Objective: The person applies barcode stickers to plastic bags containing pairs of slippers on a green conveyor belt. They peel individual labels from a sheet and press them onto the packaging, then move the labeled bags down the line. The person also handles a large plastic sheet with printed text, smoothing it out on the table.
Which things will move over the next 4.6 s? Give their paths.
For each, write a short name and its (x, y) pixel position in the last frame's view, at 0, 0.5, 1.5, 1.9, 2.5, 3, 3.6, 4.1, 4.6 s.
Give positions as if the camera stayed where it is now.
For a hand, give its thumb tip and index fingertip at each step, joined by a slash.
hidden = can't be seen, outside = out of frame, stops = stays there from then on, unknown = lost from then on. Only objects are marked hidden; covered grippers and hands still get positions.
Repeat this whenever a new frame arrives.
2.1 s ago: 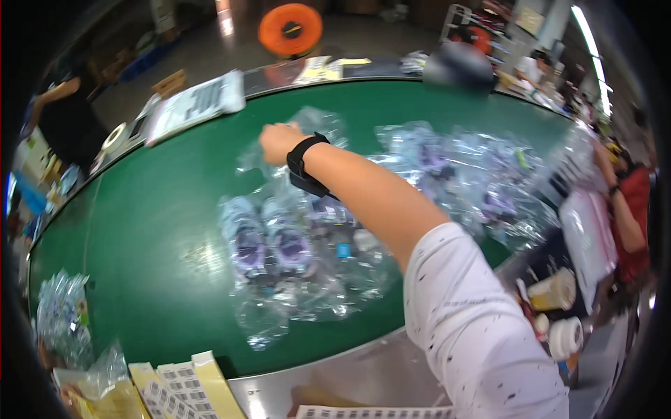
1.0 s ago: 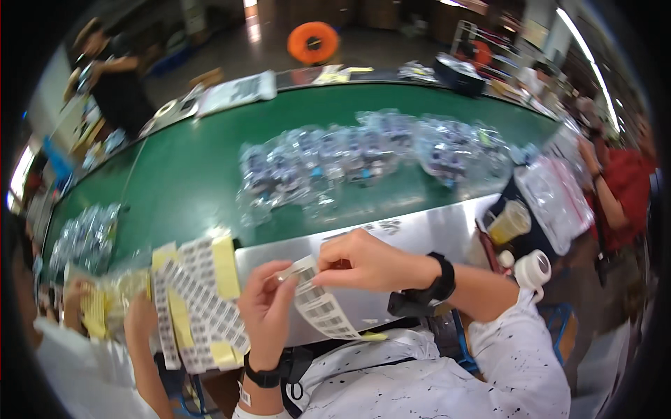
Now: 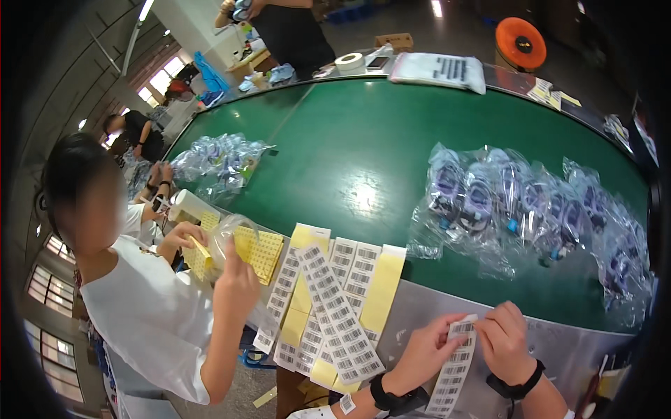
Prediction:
strip of barcode labels: (455, 367) (455, 361) (473, 327) (478, 335) (479, 352) (479, 374) (482, 359) stops
bagged pair of slippers: (459, 194) (459, 194) (459, 194) (459, 194) (459, 194) (419, 171) (387, 158) stops
barcode sticker: hidden hidden hidden hidden (450, 129) (434, 134) (436, 114) (433, 114) (425, 130)
left hand: (459, 340)/(460, 318) (460, 338)/(464, 319) (465, 338)/(469, 320) (468, 339)/(469, 326) (475, 341)/(479, 324) (485, 347)/(487, 330) (479, 351)/(483, 333) stops
right hand: (480, 330)/(481, 327) (481, 331)/(483, 327) (492, 331)/(494, 329) (500, 332)/(501, 332) (459, 194)/(465, 153) (420, 167)/(431, 138) (427, 140)/(441, 122) (441, 120)/(444, 118) (431, 134)/(433, 133)

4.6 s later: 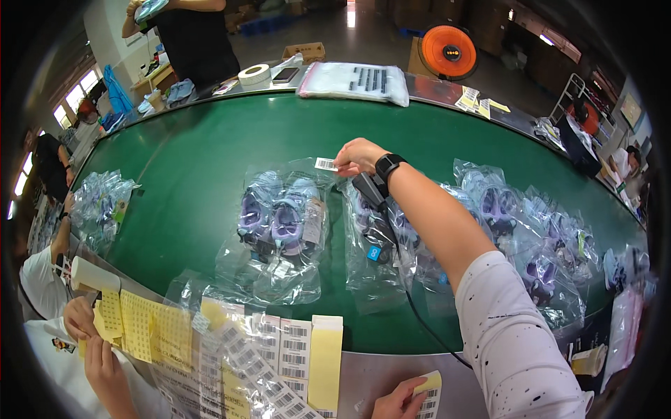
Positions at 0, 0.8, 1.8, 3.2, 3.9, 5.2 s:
strip of barcode labels: (428, 397) (428, 410) (420, 416) (421, 412) (417, 398) (430, 401)
bagged pair of slippers: (374, 217) (378, 210) (241, 218) stops
bagged pair of slippers: (430, 241) (430, 241) (430, 241) (430, 241) (430, 241) (366, 220)
barcode sticker: (327, 164) (217, 170) stops
left hand: (420, 396)/(420, 381) (423, 392)/(422, 378) (418, 379)/(417, 367) (425, 383)/(415, 361) (417, 390)/(411, 370) (434, 372)/(435, 356)
right hand: (333, 163)/(336, 161) (363, 215)/(370, 188) (442, 368)/(438, 363) (389, 153)/(375, 136) (340, 169)/(345, 167) (390, 193)/(382, 174)

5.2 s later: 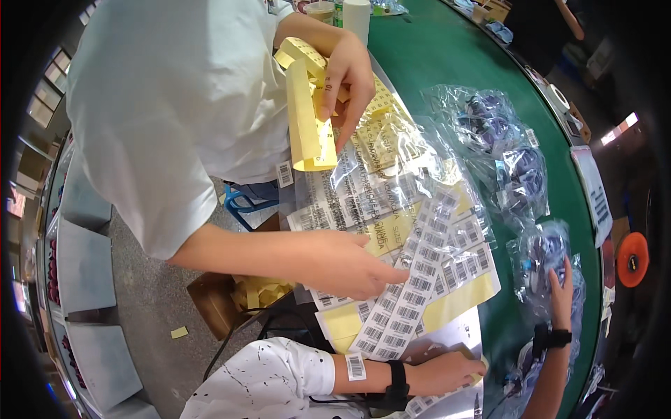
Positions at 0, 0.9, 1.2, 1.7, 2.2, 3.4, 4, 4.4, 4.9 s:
strip of barcode labels: (435, 396) (424, 401) (428, 397) (445, 401) (432, 393) (439, 398) (435, 394) (423, 402) (428, 398)
bagged pair of slippers: (545, 262) (524, 183) stops
bagged pair of slippers: (568, 284) (568, 284) (568, 284) (568, 284) (568, 284) (575, 278) (530, 253) stops
barcode sticker: hidden hidden hidden (494, 392) (578, 250) (560, 227) stops
left hand: (469, 381)/(480, 372) (468, 376)/(472, 371) (463, 375)/(466, 369) (444, 373)/(462, 353) (446, 372)/(458, 351) (459, 380)/(477, 359) (465, 377)/(473, 370) (469, 381)/(474, 378) (456, 379)/(466, 368)
right hand: (558, 268)/(564, 254) (462, 390)/(466, 386) (466, 384)/(471, 380) (494, 394)/(499, 390) (562, 241)/(560, 240) (585, 289)/(586, 286) (545, 361)/(551, 336) (471, 393)/(477, 386) (468, 386)/(472, 387)

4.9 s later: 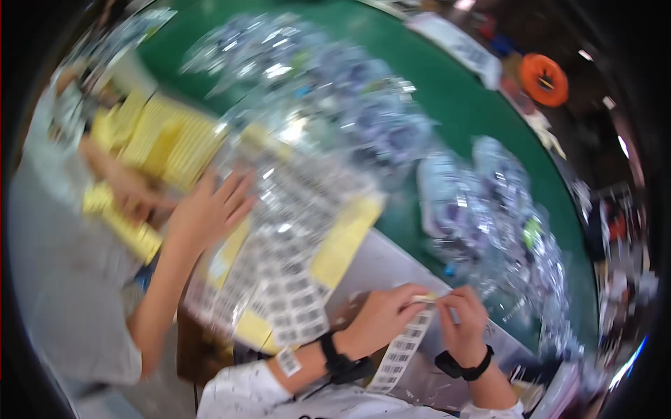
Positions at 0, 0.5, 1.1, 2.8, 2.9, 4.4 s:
strip of barcode labels: (405, 344) (407, 338) (414, 335) stops
bagged pair of slippers: (393, 131) (393, 131) (383, 129) (332, 78) stops
bagged pair of slippers: (451, 204) (451, 204) (451, 204) (451, 204) (451, 204) (433, 154)
barcode sticker: hidden (514, 192) (412, 71) (411, 105) (411, 105) (408, 73)
left hand: (419, 307)/(422, 290) (404, 311)/(406, 282) (419, 308)/(423, 278) (415, 314)/(418, 287) (415, 314)/(418, 286) (412, 311)/(419, 279)
right hand: (440, 305)/(443, 303) (501, 206)/(494, 207) (401, 100)/(414, 83) (416, 108)/(420, 109) (416, 108)/(419, 109) (418, 173)/(412, 153)

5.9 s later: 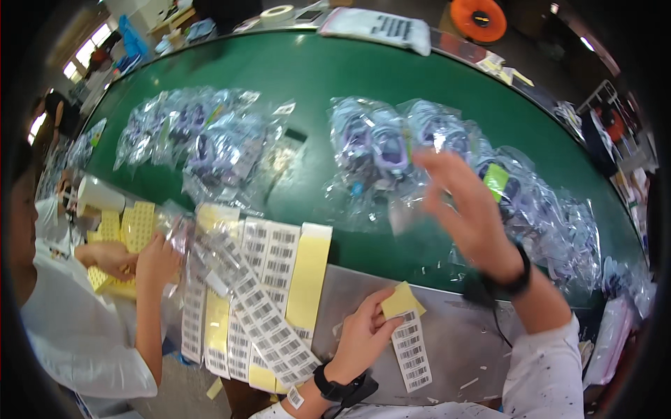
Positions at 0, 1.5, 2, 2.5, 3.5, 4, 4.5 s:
bagged pair of slippers: (440, 134) (440, 134) (405, 140) (358, 159) (356, 138) (298, 122) (298, 122)
barcode sticker: hidden hidden hidden hidden (415, 86) (406, 78) (381, 97)
left hand: (399, 322)/(393, 292) (407, 324)/(401, 293) (411, 315)/(411, 298) (408, 310)/(410, 293) (394, 322)/(384, 292) (397, 326)/(392, 295) (397, 328)/(392, 295)
right hand: (431, 200)/(434, 195) (364, 118)/(372, 116) (421, 131)/(428, 115) (417, 305)/(413, 297) (391, 110)/(404, 99) (409, 83)/(410, 84) (381, 102)/(385, 102)

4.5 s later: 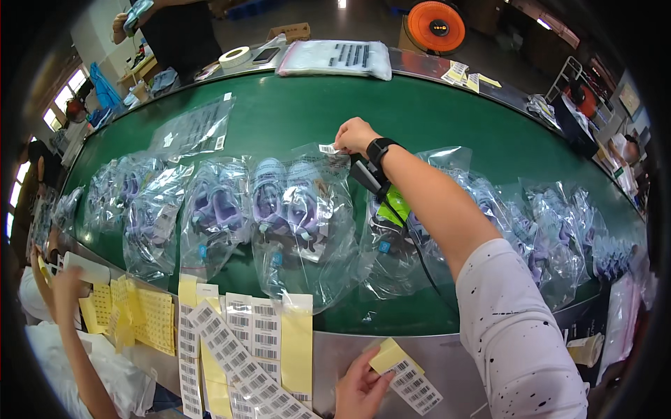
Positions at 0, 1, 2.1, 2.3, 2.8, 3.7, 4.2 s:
strip of barcode labels: (408, 379) (403, 387) (402, 389) (403, 387) (411, 369) (403, 370) (394, 369)
bagged pair of slippers: (458, 260) (458, 260) (458, 260) (458, 260) (458, 260) (418, 219) (372, 198)
barcode sticker: (328, 149) (274, 169) stops
barcode sticker: hidden hidden hidden (395, 378) (444, 150) (342, 133) (342, 133)
left hand: (388, 378)/(376, 347) (393, 370)/(395, 356) (393, 370)/(393, 358) (398, 374)/(393, 353) (395, 371)/(384, 345) (386, 372)/(378, 349) (384, 368)/(375, 348)
right hand: (333, 146)/(338, 145) (416, 364)/(414, 358) (416, 370)/(415, 363) (416, 370)/(416, 365) (451, 149)/(453, 150) (438, 215)/(441, 181) (436, 298)/(430, 275)

